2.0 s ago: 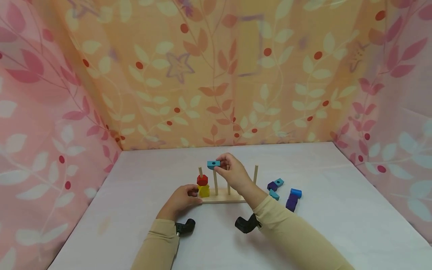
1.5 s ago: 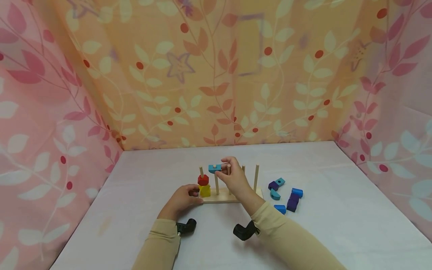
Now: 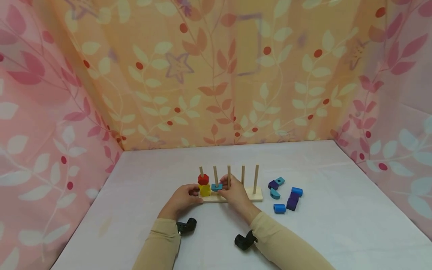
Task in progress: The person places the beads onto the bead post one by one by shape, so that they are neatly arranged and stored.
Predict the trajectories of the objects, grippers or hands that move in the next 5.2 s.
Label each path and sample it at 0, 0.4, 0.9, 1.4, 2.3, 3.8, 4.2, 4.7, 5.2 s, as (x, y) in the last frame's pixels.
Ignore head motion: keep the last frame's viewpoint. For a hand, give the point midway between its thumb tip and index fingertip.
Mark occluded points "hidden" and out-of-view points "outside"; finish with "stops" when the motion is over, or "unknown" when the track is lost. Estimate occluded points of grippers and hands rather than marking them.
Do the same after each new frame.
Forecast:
teal half-round bead: (275, 194) (275, 194) (275, 194) (275, 194) (275, 194) (272, 195) (271, 193) (273, 172) (269, 157)
right hand: (218, 188) (219, 190) (221, 190) (224, 187) (268, 181) (273, 197) (273, 196) (271, 175) (267, 160)

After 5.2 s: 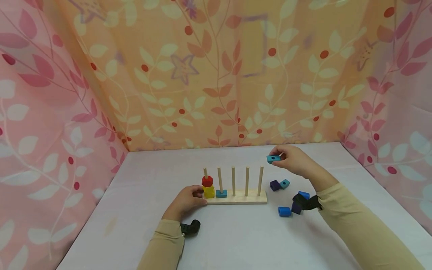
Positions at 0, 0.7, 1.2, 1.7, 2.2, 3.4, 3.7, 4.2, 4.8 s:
teal half-round bead: (273, 159) (241, 157) (222, 164) (219, 164) (219, 169) (220, 182) (221, 188) stops
right hand: (272, 162) (240, 160) (221, 167) (218, 167) (217, 170) (221, 180) (222, 185) (223, 190) (224, 185)

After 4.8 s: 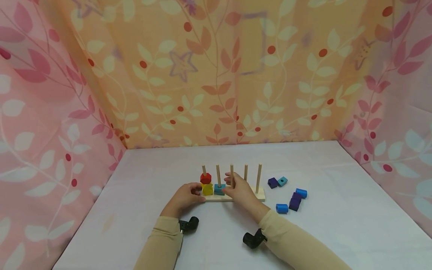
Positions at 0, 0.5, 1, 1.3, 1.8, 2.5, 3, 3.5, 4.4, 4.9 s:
teal half-round bead: (283, 181) (283, 181) (283, 181) (283, 181) (283, 181) (280, 181) (281, 181) (280, 169) (263, 147) (241, 152)
right hand: (223, 182) (234, 182) (265, 177) (274, 171) (276, 174) (279, 185) (281, 184) (281, 170) (262, 148) (240, 154)

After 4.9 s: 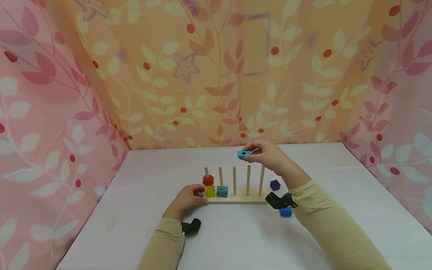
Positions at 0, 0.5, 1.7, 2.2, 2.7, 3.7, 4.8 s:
teal half-round bead: (244, 154) (226, 160) (220, 167) (220, 173) (221, 180) (222, 185) (222, 185)
right hand: (243, 155) (225, 161) (219, 166) (223, 170) (223, 180) (229, 182) (282, 201)

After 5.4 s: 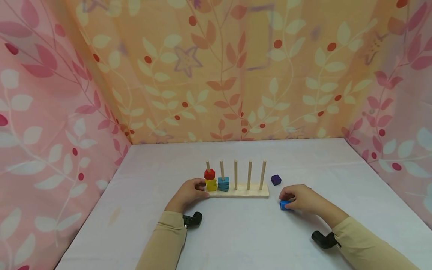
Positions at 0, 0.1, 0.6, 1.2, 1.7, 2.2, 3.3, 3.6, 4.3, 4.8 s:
blue cylinder bead: (286, 205) (285, 205) (280, 184) (270, 155) (246, 152) (236, 154) (236, 169) (236, 175) (236, 186) (236, 187)
right hand: (282, 206) (281, 206) (277, 185) (268, 153) (244, 149) (234, 152) (236, 167) (236, 175) (238, 180) (250, 180)

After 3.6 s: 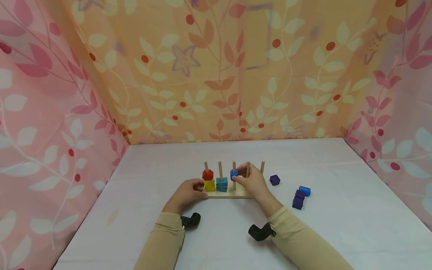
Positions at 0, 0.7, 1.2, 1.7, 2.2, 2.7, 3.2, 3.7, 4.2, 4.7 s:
blue cylinder bead: (234, 175) (234, 186) stops
blue cylinder bead: (304, 191) (304, 191) (304, 191) (304, 191) (304, 191) (303, 189) (291, 166) (260, 150) (238, 153) (234, 157)
right hand: (235, 175) (236, 180) (249, 181) (283, 176) (301, 185) (301, 190) (287, 165) (259, 147) (235, 152) (232, 156)

